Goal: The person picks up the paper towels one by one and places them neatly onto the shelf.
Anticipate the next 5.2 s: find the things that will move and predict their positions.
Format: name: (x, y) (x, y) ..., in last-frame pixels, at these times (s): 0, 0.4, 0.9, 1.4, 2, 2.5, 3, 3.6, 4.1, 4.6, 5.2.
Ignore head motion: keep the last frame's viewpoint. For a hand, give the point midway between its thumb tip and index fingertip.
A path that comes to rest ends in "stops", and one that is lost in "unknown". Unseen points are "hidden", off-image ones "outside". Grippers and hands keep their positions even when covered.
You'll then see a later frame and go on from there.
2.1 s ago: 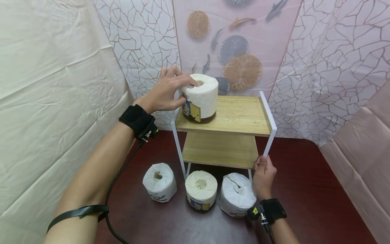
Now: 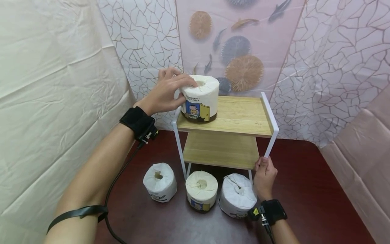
left hand: (195, 92) (196, 92) (198, 93) (199, 94) (200, 93) (196, 95) (194, 101) (190, 106) (186, 112) (186, 117) (185, 124)

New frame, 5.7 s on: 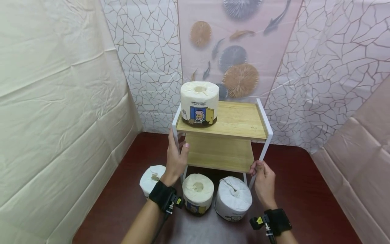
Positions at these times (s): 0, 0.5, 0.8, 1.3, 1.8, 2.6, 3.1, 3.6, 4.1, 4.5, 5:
left hand: (185, 133) (186, 139) (184, 143) (183, 145) (185, 145) (184, 146) stops
right hand: (258, 163) (258, 163) (258, 163) (258, 163) (259, 160) (260, 173) (249, 187) (249, 195) (246, 199) stops

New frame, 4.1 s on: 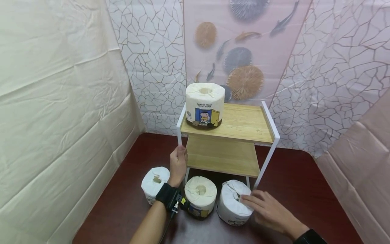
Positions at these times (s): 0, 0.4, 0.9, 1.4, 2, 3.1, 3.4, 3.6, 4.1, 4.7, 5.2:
white paper roll with black cartoon wrapper: (235, 203) (235, 203) (235, 203) (237, 202) (240, 199) (241, 197) (242, 194) (243, 192) (245, 188) (247, 181) (248, 177)
right hand: (250, 203) (249, 206) (249, 206) (251, 203) (255, 200) (259, 199) (260, 196) (261, 195) (263, 188) (266, 182) (267, 179)

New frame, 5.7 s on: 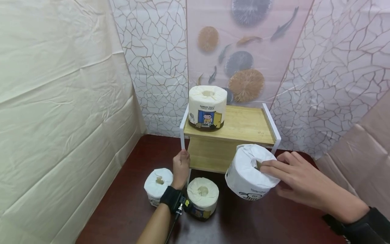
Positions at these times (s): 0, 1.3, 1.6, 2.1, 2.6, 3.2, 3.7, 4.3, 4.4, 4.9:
white paper roll with black cartoon wrapper: (252, 172) (265, 153) (267, 143) (268, 132) (263, 123) (255, 115) stops
right hand: (271, 174) (285, 155) (289, 145) (287, 136) (277, 126) (268, 116) (265, 112) (263, 111) (264, 111) (272, 109)

